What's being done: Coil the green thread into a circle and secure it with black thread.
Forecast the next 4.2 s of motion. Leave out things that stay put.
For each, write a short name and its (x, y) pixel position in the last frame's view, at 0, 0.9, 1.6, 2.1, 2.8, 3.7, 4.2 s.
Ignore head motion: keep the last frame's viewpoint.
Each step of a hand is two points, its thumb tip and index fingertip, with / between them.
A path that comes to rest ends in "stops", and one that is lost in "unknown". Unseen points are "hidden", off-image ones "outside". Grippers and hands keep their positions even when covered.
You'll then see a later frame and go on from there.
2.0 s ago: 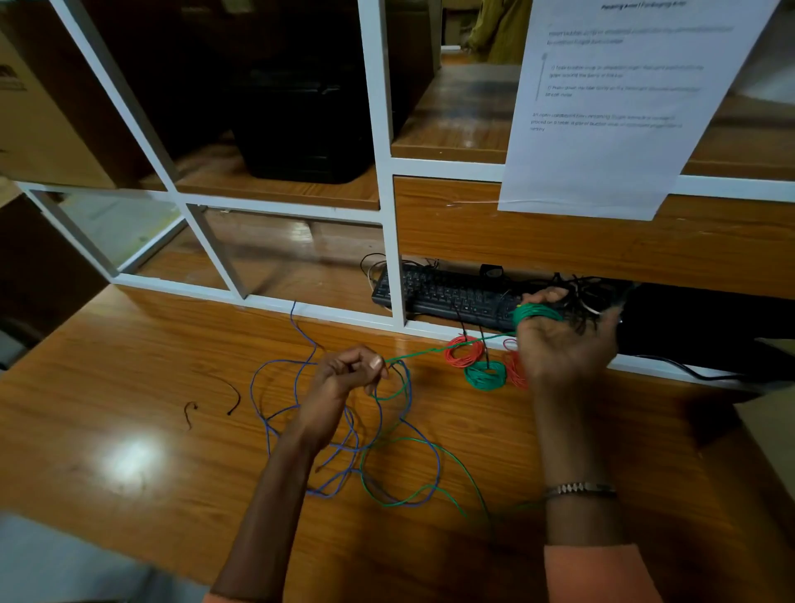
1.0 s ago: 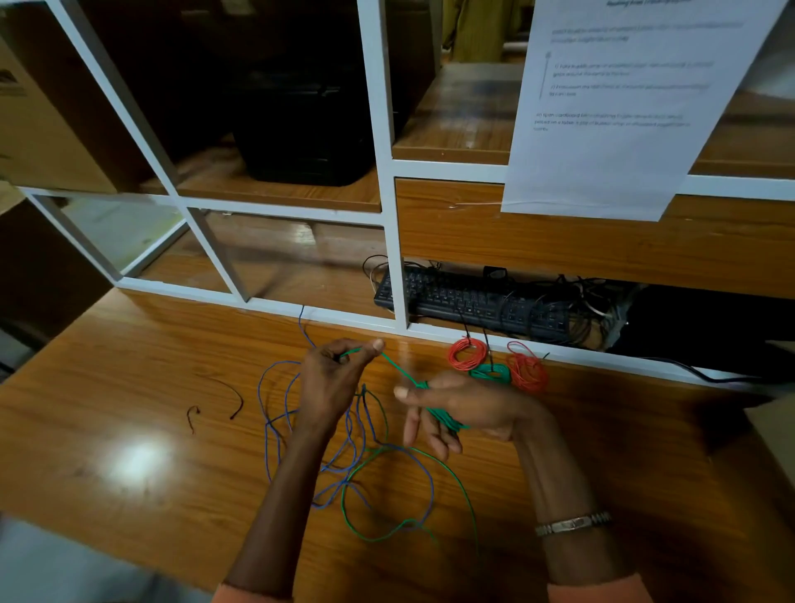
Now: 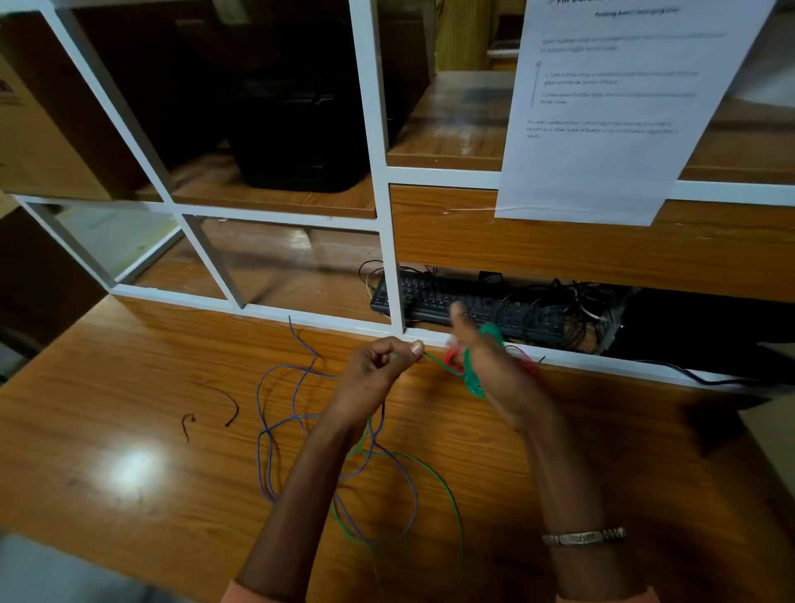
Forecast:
green thread: (473, 370) (478, 327) (451, 416) (539, 313) (430, 409) (443, 378) (437, 381)
left hand: (421, 346)/(423, 366) (412, 379)/(409, 393) (394, 367)/(399, 360) (407, 390)/(404, 402) (395, 346)/(402, 361) (407, 342)/(412, 355) (395, 333)/(405, 367)
right hand: (447, 305)/(438, 326) (543, 289)/(460, 282) (403, 396)/(429, 443) (570, 290)/(537, 265) (400, 376)/(421, 436) (435, 330)/(406, 360) (451, 331)/(414, 392)

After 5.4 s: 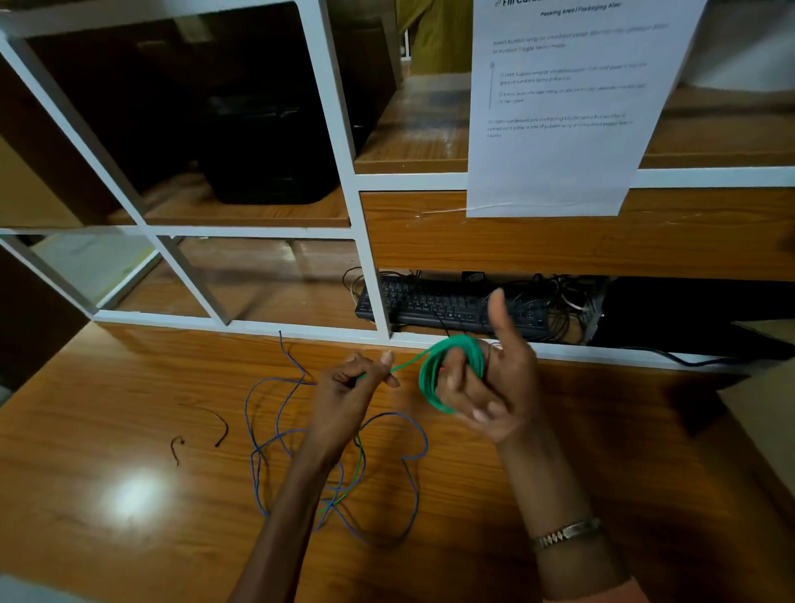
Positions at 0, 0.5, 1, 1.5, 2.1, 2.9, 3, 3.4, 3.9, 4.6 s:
green thread: (447, 368) (475, 351) (440, 395) (504, 318) (433, 405) (442, 386) (447, 383) (447, 385) (430, 400) (357, 407)
left hand: (391, 357)/(400, 384) (430, 378)/(432, 377) (413, 368)/(415, 365) (418, 374)/(423, 378) (386, 356)/(385, 352) (416, 370)/(434, 377) (421, 374)/(439, 408) (421, 386)/(449, 388) (413, 388)/(422, 373) (348, 400)/(372, 398)
right hand: (474, 299)/(429, 389) (461, 306)/(446, 320) (421, 334)/(409, 439) (535, 284)/(488, 272) (413, 347)/(414, 458) (439, 325)/(422, 423) (443, 323)/(426, 419) (442, 329)/(430, 428) (426, 330)/(426, 385) (362, 377)/(353, 376)

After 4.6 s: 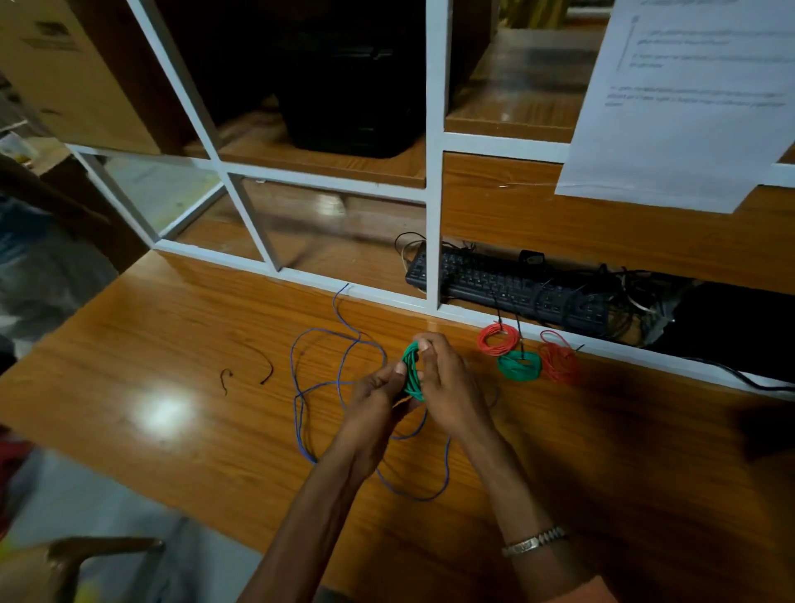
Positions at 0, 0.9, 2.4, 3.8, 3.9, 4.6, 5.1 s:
green thread: (412, 372) (280, 383) (200, 405) (274, 370) (278, 372) (311, 359) (343, 364)
long black thread tie: (267, 361) (267, 361) (278, 377) (289, 386) (292, 386) (327, 363) (348, 351)
left hand: (404, 364)/(427, 365) (269, 372)/(275, 375) (186, 398)/(188, 398) (259, 359)/(278, 352) (261, 360)/(281, 354) (296, 338)/(312, 339) (329, 353)/(337, 344)
right hand: (423, 343)/(412, 341) (278, 359)/(273, 352) (258, 397)/(264, 397) (272, 392)/(267, 406) (274, 391)/(270, 406) (312, 375)/(308, 380) (334, 372)/(335, 382)

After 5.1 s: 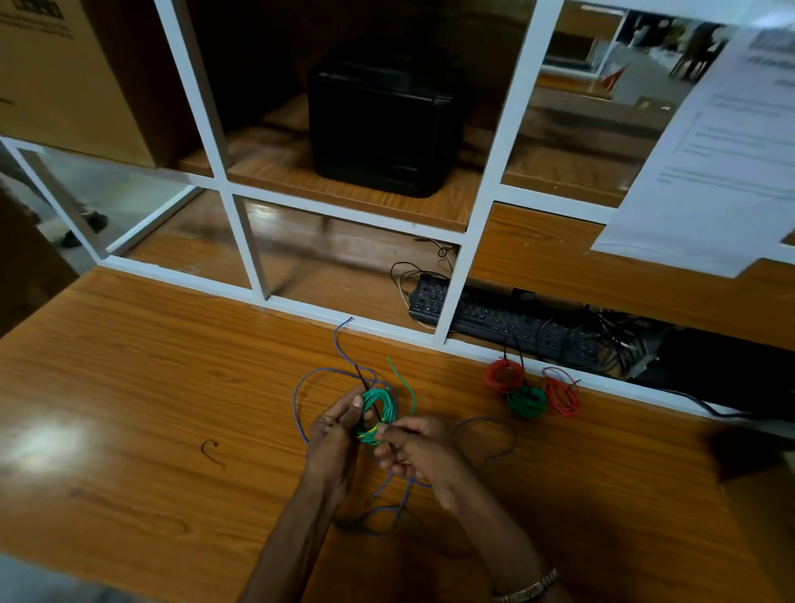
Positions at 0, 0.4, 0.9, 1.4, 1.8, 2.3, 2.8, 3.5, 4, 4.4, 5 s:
green thread: (378, 414) (378, 413) (388, 420) (391, 426) (366, 418) (374, 418) (386, 424) (389, 424) (391, 425) (390, 429) (401, 440)
long black thread tie: (369, 395) (370, 403) (387, 411) (388, 418) (360, 404) (369, 393) (390, 391) (395, 396) (396, 390) (391, 414) (401, 400)
left hand: (363, 403)/(369, 391) (360, 399)/(366, 387) (378, 400)/(361, 368) (380, 404)/(387, 393) (351, 400)/(355, 390) (358, 400)/(363, 390) (370, 406)/(381, 394) (376, 407)/(387, 392) (377, 405)/(388, 392) (380, 408)/(390, 393) (392, 418)/(401, 400)
right hand: (377, 426)/(375, 436) (406, 403)/(417, 392) (418, 409)/(399, 385) (417, 412)/(396, 388) (373, 447)/(366, 413) (401, 389)/(393, 394) (400, 393)/(393, 406) (397, 403)/(401, 410) (405, 394)/(399, 404) (394, 417)/(394, 425) (399, 394)/(398, 393)

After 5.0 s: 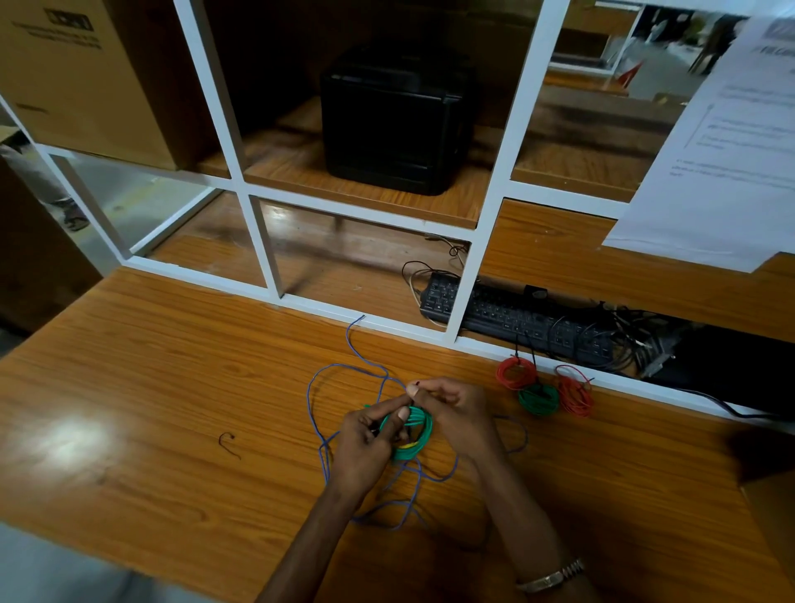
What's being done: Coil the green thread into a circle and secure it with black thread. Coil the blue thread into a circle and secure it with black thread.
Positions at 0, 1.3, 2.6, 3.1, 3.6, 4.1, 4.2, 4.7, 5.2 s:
green thread: (411, 433) (436, 442) (504, 383) (476, 375) stops
blue thread: (405, 468) (405, 468) (405, 468) (405, 468) (405, 468) (392, 445) (396, 443) (396, 425) (382, 429)
long black thread tie: (411, 394) (418, 371) (490, 357) stops
left hand: (403, 411)/(412, 394) (409, 417)/(418, 409) (412, 447)/(408, 438) (387, 450)/(388, 444) (360, 449)/(360, 446) (382, 408)/(363, 406) (390, 403)/(381, 406) (390, 370)/(381, 382) (299, 332)/(292, 344)
right hand: (410, 387)/(408, 386) (411, 391)/(414, 391) (483, 375)/(491, 380) (477, 392)/(478, 388) (399, 448)/(406, 434) (416, 438)/(412, 437) (418, 429)/(416, 428) (403, 357)/(403, 340) (424, 378)/(441, 403)

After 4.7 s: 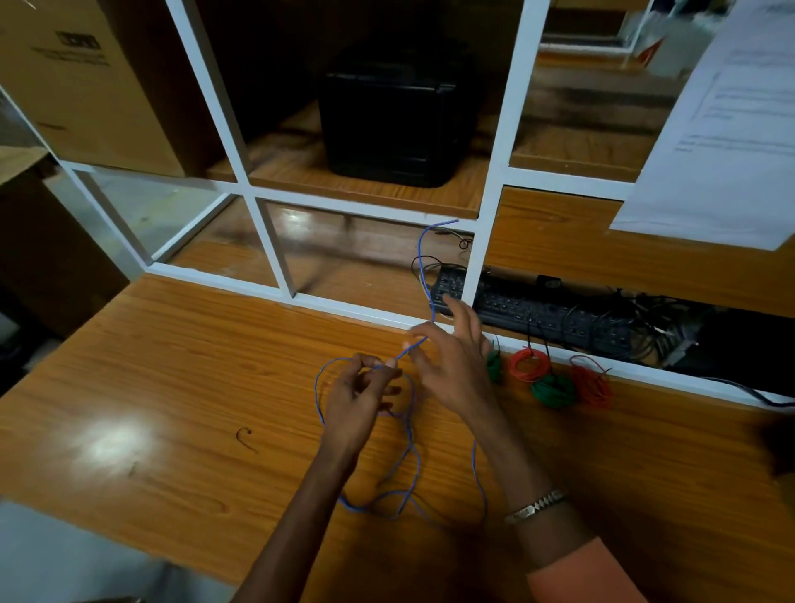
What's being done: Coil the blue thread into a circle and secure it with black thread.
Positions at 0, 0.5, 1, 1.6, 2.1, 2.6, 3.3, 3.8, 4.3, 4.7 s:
blue thread: (400, 416) (384, 421) (405, 419) (405, 436) (404, 434) (405, 430) (411, 429) (413, 427) (406, 429) (408, 404)
left hand: (393, 363)/(386, 375) (302, 328)/(296, 340) (368, 356)/(358, 365) (444, 407)/(433, 416) (424, 396)/(392, 401) (412, 372)/(402, 384) (416, 392)/(409, 369) (406, 385)/(412, 378) (389, 357)/(388, 363) (405, 367)/(408, 397)
right hand: (406, 350)/(407, 333) (427, 370)/(446, 395) (473, 313)/(446, 325) (470, 334)/(466, 334) (422, 370)/(414, 416) (423, 368)/(406, 380) (423, 394)/(403, 389) (425, 380)/(394, 387) (415, 370)/(425, 393) (478, 340)/(450, 323)

